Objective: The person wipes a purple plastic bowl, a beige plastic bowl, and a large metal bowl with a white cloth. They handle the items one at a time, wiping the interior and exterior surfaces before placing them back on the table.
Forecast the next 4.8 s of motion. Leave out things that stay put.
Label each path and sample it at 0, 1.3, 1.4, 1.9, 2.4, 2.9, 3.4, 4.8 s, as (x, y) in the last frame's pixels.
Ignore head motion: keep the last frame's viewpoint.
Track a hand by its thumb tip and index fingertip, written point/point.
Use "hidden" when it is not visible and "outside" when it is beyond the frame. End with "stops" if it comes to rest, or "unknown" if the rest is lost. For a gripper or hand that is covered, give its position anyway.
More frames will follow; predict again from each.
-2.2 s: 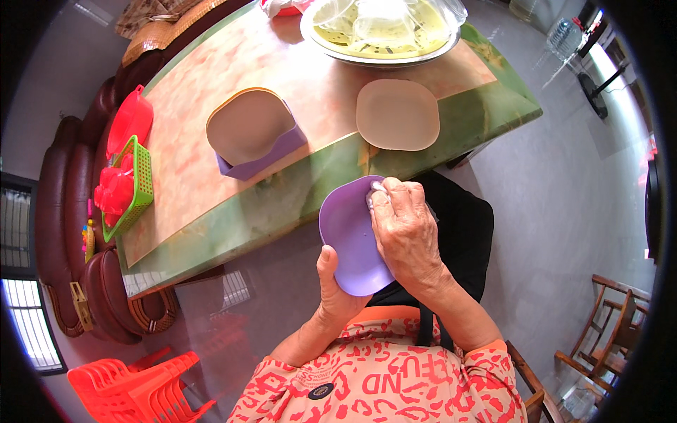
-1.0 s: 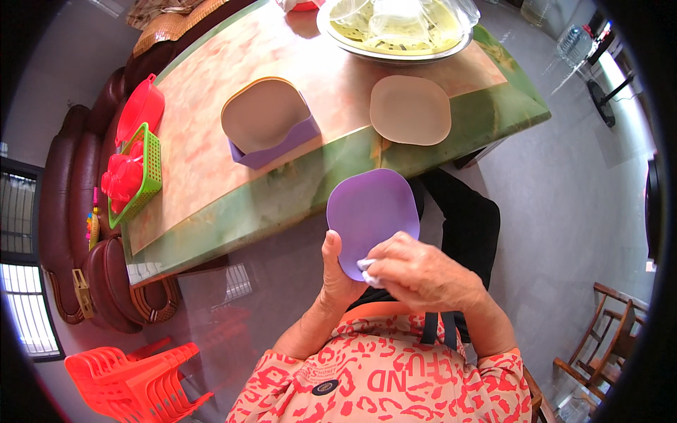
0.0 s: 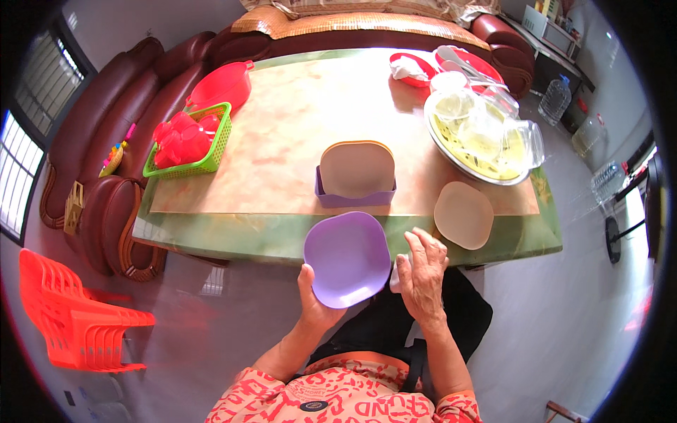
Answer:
purple plastic bowl: (347, 259) (355, 173) (354, 166) (347, 169) (352, 167) (360, 181) (355, 185) (299, 172)
white cloth: (396, 277) hidden hidden hidden hidden hidden hidden (470, 267)
purple holder with stacked dishes: (355, 190) (355, 190) (355, 190) (355, 190) (351, 191) (358, 205) (352, 211) (306, 198)
left hand: (300, 264)/(340, 244) (328, 187)/(319, 185) (330, 180)/(321, 176) (329, 193)/(316, 182) (356, 293)/(357, 285) (356, 296)/(356, 290) (358, 299)/(359, 293) (419, 240)/(409, 224)
right hand: (398, 259)/(406, 235) (407, 181)/(408, 169) (404, 173)/(405, 163) (401, 179)/(400, 164) (406, 179)/(407, 168) (399, 198)/(404, 182) (396, 203)/(394, 193) (461, 270)/(477, 247)

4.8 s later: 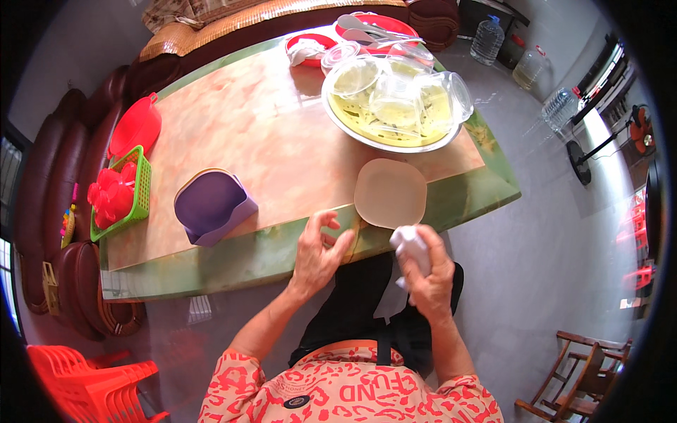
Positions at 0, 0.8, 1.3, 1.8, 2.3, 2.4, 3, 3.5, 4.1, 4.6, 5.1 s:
white cloth: (409, 250) (398, 189) (419, 185) (462, 199) (363, 206) (365, 219) (341, 221) (331, 193) (349, 184) (308, 232) (312, 204)
beige plastic bowl: (390, 194) (334, 220) (330, 214) (338, 209) (335, 216) (336, 216) (332, 213) (330, 218) (331, 217) (331, 213) (328, 222)
large metal bowl with clear containers: (392, 103) (393, 102) (401, 104) (436, 112) stops
left hand: (348, 233)/(336, 218) (305, 228)/(302, 212) (307, 231)/(307, 213) (318, 227)/(313, 205) (324, 227)/(315, 205) (323, 227)/(312, 201) (324, 226)/(310, 199) (325, 228)/(311, 199) (327, 230)/(312, 200) (291, 218)/(305, 202) (295, 215)/(310, 206)
right hand: (401, 255)/(411, 228) (409, 150)/(395, 164) (436, 152)/(427, 157) (482, 164)/(468, 168) (371, 217)/(366, 201) (373, 227)/(368, 215) (352, 231)/(344, 219) (337, 205)/(337, 192) (352, 195)/(354, 182) (325, 238)/(315, 231) (325, 214)/(317, 201)

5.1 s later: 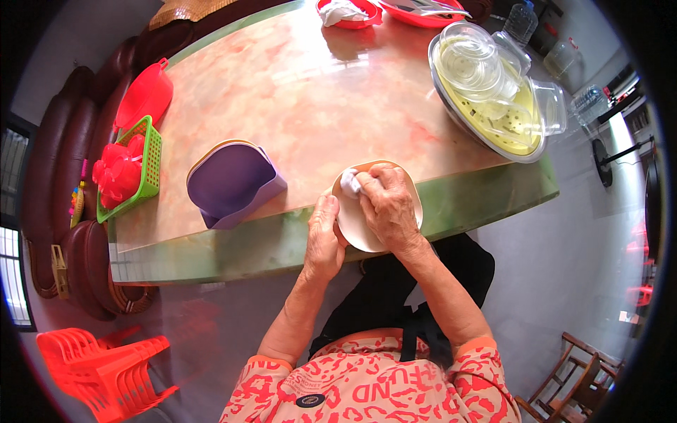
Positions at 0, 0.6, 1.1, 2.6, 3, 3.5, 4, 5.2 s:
white cloth: (350, 183) (372, 169) (347, 208) (407, 223) (407, 205) (377, 242) (380, 234) (345, 246)
beige plastic bowl: (373, 208) (369, 208) (378, 200) (376, 209) (378, 210) (381, 211) (378, 210) (377, 236)
left hand: (330, 195)/(348, 185) (343, 203)/(348, 186) (333, 200)/(344, 192) (350, 202)/(351, 190) (353, 202)/(354, 187) (350, 205)/(352, 189) (349, 206)/(351, 190) (318, 224)/(358, 221)
right hand: (364, 195)/(357, 180) (379, 184)/(383, 168) (365, 229)/(354, 206) (418, 236)/(415, 217) (422, 214)/(418, 203) (394, 255)/(387, 235) (396, 244)/(392, 231) (362, 270)/(346, 246)

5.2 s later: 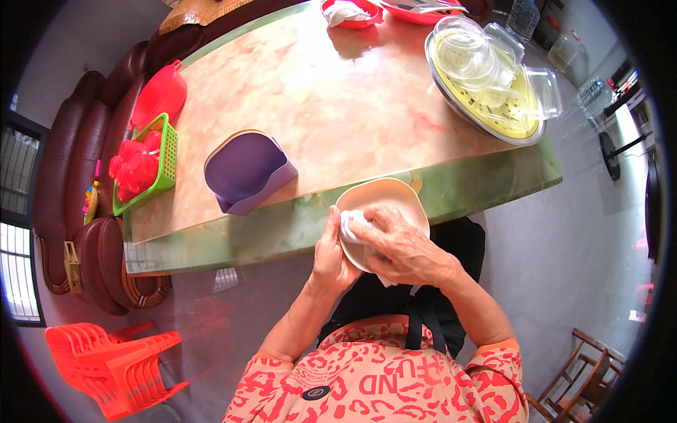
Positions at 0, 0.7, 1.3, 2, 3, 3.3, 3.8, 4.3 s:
white cloth: (352, 226) (398, 194) (371, 211) (414, 231) (396, 216) (380, 220) (425, 215) (393, 242)
beige plastic bowl: (383, 219) (380, 249) (391, 263) (381, 242) (385, 253) (382, 267) (376, 255) (378, 269)
left hand: (327, 208)/(364, 204) (366, 233)/(365, 203) (371, 241)/(373, 209) (365, 231)/(366, 202) (366, 242)/(366, 213) (368, 237)/(375, 224) (357, 242)/(371, 223) (363, 253)/(375, 236)
right hand: (369, 251)/(353, 226) (404, 209)/(405, 187) (388, 218)/(381, 197) (411, 228)/(426, 210) (406, 229)/(406, 210) (396, 229)/(395, 203) (428, 224)/(438, 191) (396, 254)/(389, 227)

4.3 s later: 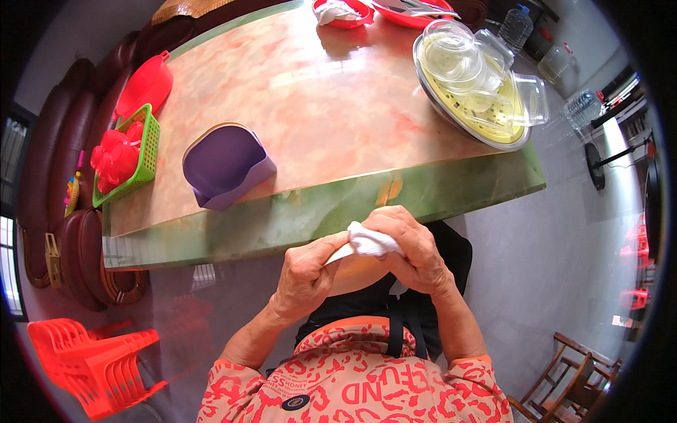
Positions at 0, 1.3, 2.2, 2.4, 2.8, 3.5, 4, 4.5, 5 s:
white cloth: (371, 241) (429, 206) (378, 190) (383, 215) (377, 210) (357, 207) (351, 187) (319, 210) (361, 199)
beige plastic bowl: (355, 269) (349, 261) (346, 215) (340, 212) (342, 207) (341, 206) (338, 207) (354, 202) (343, 210)
left hand: (340, 252)/(352, 235) (330, 235)/(338, 227) (317, 199)/(323, 193) (310, 196)/(314, 188) (311, 196)/(315, 189) (315, 195)/(316, 179) (301, 189)/(319, 180) (297, 191)/(323, 189) (307, 190)/(324, 186)
right hand: (374, 254)/(367, 225) (422, 218)/(430, 192) (388, 209)/(379, 185) (386, 231)/(379, 206) (391, 222)/(386, 200) (373, 231)/(367, 198) (361, 202)/(360, 174) (330, 233)/(320, 206) (370, 217)/(374, 194)

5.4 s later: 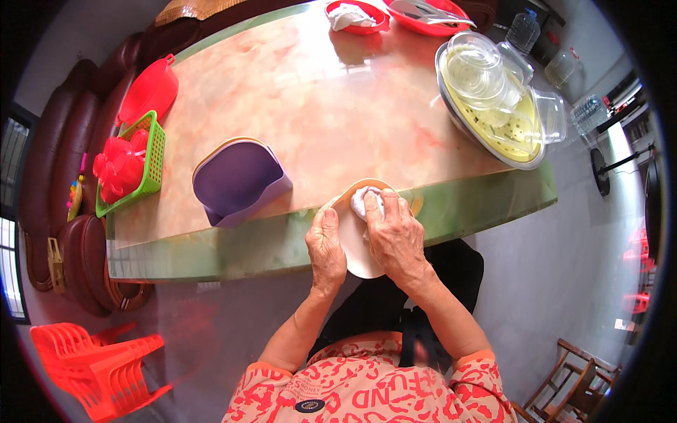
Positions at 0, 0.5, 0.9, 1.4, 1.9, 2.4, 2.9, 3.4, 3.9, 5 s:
white cloth: (366, 201) (362, 259) (394, 287) (525, 266) (450, 263) (408, 288) (423, 265) (439, 267) (422, 284) (429, 282)
beige plastic bowl: (362, 228) (369, 224) (399, 249) (424, 289) (411, 279) (428, 261) (402, 272) (413, 287) (406, 294) (405, 293)
left hand: (328, 207)/(344, 204) (326, 204)/(338, 203) (368, 295)/(394, 254) (428, 307)/(428, 279) (419, 305)/(420, 286) (408, 307)/(406, 280) (397, 291)/(401, 251) (412, 306)/(415, 275) (419, 315)/(426, 288) (423, 312)/(430, 290)
right hand: (376, 220)/(376, 195) (373, 279)/(373, 261) (410, 293)/(407, 286) (508, 273)/(524, 251) (438, 274)/(452, 258) (408, 296)/(417, 283) (418, 281)/(432, 262) (435, 279)/(448, 257) (421, 295)/(429, 276) (424, 295)/(431, 275)

